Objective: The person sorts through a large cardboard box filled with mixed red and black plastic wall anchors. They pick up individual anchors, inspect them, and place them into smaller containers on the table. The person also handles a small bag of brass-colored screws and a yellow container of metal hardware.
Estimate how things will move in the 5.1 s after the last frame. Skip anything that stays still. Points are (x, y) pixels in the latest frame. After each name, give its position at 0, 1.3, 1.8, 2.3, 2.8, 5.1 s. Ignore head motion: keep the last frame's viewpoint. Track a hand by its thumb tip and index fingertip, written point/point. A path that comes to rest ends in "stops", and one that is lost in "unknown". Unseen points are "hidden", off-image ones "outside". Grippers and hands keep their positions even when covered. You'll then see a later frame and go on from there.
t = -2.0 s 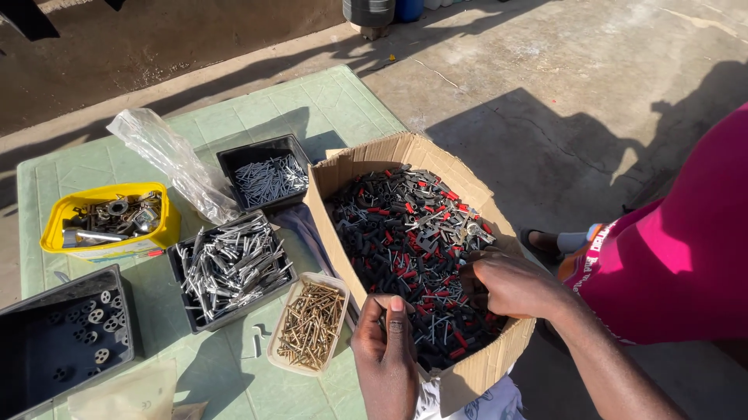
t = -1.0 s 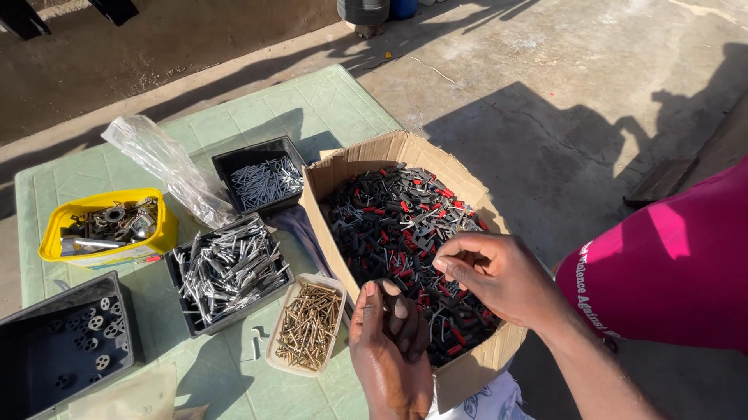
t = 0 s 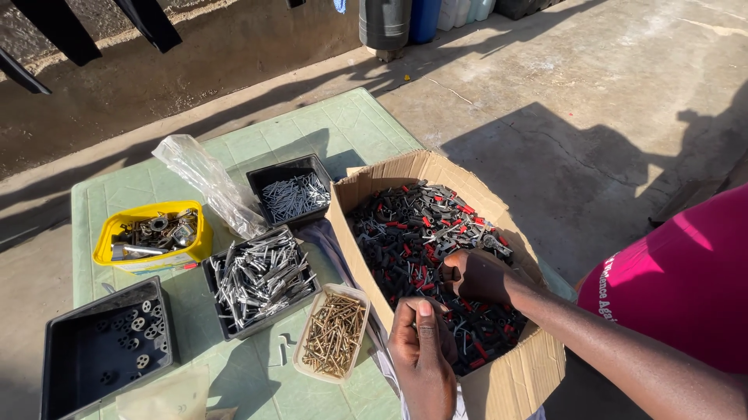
left hand: (423, 303)/(438, 328) (433, 305)/(449, 322) (436, 305)/(451, 322) (439, 305)/(454, 319) (416, 312)/(437, 331) (413, 314)/(424, 333)
right hand: (460, 284)/(457, 287) (463, 292)/(467, 293) (461, 291)/(468, 292) (459, 292)/(467, 292) (451, 277)/(455, 285) (388, 306)/(398, 316)

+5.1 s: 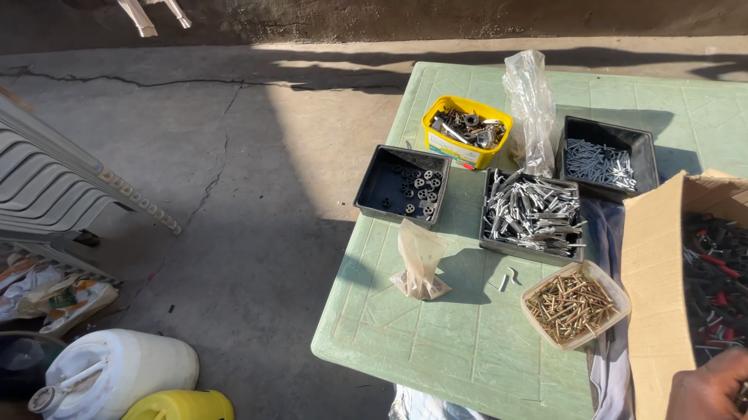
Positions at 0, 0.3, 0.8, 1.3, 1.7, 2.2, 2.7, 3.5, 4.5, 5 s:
bunch of brass screws: hidden (739, 396) hidden hidden hidden hidden hidden hidden hidden outside
left hand: outside outside outside (737, 335)/outside (728, 347)/(731, 385) (723, 353)/(726, 387) (726, 353)/(734, 393) (733, 354)/(742, 398) (737, 356)/outside outside
right hand: (635, 324)/(640, 342) outside outside outside outside (747, 357)/outside (744, 352)/(733, 356) (735, 348)/(715, 347) outside outside

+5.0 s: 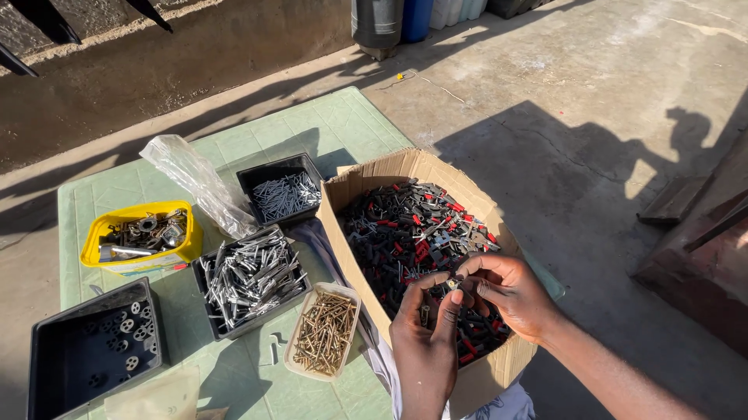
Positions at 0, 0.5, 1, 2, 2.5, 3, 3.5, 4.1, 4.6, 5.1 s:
bunch of brass screws: (425, 315) (420, 312) (393, 333) (396, 333) (394, 335) (392, 334) (393, 336) (407, 321) hidden hidden
small flat metal plate: (444, 260) (450, 268) (456, 276) hidden hidden hidden hidden hidden hidden hidden
left hand: (455, 291)/(451, 278) (450, 290)/(455, 270) (375, 299)/(394, 323) (379, 307)/(396, 336) (378, 310)/(395, 338) (377, 310)/(393, 340) (378, 310)/(394, 339) (380, 286)/(402, 287) (380, 298)/(394, 324) (376, 296)/(391, 318)
right hand: (466, 282)/(460, 278) (447, 305)/(426, 287) (459, 279)/(463, 244) (436, 259)/(448, 272) (441, 271)/(463, 262) (466, 273)/(450, 280) (449, 304)/(435, 313) (448, 243)/(442, 247) (466, 297)/(458, 303) (438, 293)/(449, 296)

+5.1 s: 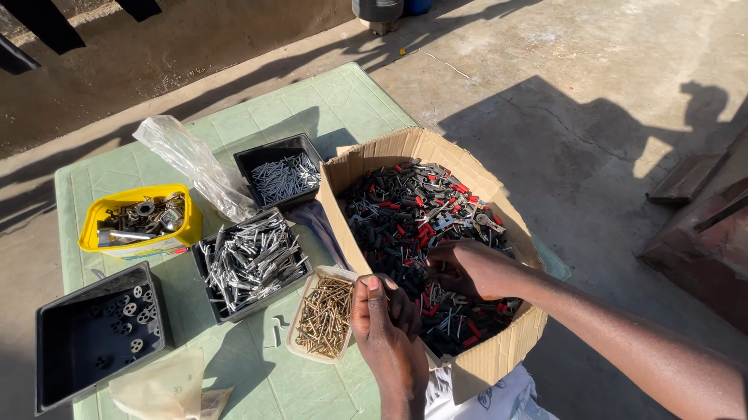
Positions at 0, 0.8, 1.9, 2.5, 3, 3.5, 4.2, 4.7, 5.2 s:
left hand: (375, 278)/(389, 300) (387, 272)/(406, 294) (386, 270)/(406, 292) (389, 266)/(408, 295) (382, 274)/(403, 301) (381, 278)/(402, 305) (381, 278)/(401, 306) (386, 282)/(407, 307) (387, 282)/(409, 309)
right hand: (439, 275)/(450, 277) (458, 275)/(442, 287) (459, 251)/(458, 249) (480, 215)/(462, 203) (478, 244)/(469, 243) (477, 230)/(470, 231) (503, 255)/(489, 259) (505, 266)/(499, 257) (463, 249)/(461, 244)

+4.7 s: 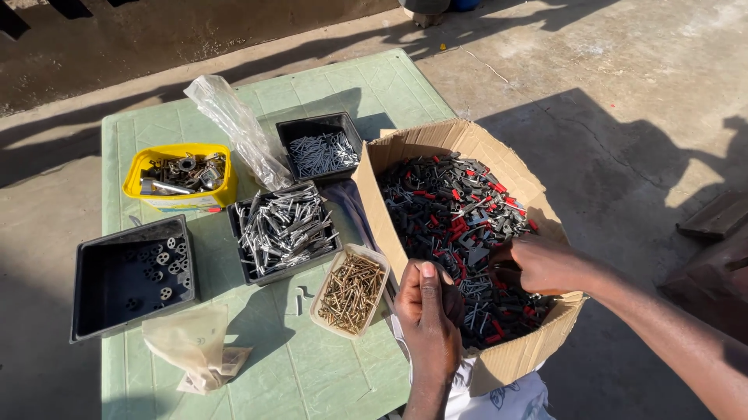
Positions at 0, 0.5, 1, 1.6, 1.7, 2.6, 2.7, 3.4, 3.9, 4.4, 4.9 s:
right hand: (535, 272)/(532, 262) (496, 248)/(496, 242) (489, 249)/(495, 256) (489, 228)/(499, 238) (488, 235)/(494, 233) (464, 224)/(450, 217) (466, 228)/(455, 220) (472, 205)/(472, 207) (473, 235)/(472, 238) (469, 246)/(478, 243) (473, 234)/(477, 240)

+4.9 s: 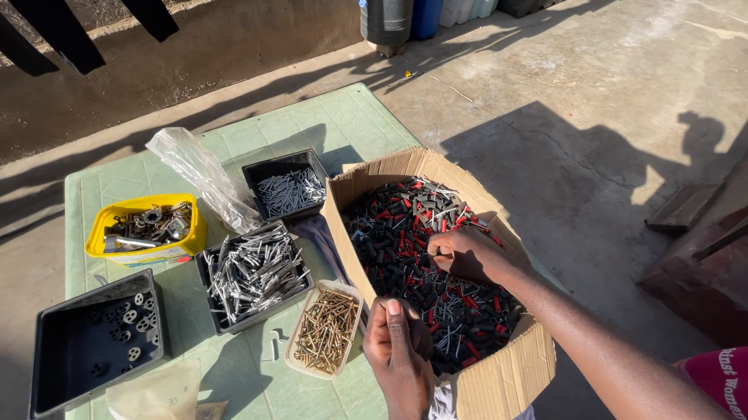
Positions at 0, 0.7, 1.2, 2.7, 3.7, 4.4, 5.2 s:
left hand: (391, 302)/(413, 325) (391, 303)/(412, 328) (391, 303)/(413, 327) (389, 304)/(411, 330) (390, 306)/(412, 332) (388, 307)/(411, 329) (343, 314)/(369, 307)
right hand: (441, 258)/(445, 264) (442, 278)/(448, 275) (447, 258)/(448, 259) (450, 280)/(440, 285) (404, 235)/(420, 254) (416, 250)/(415, 256) (372, 303)/(366, 330)

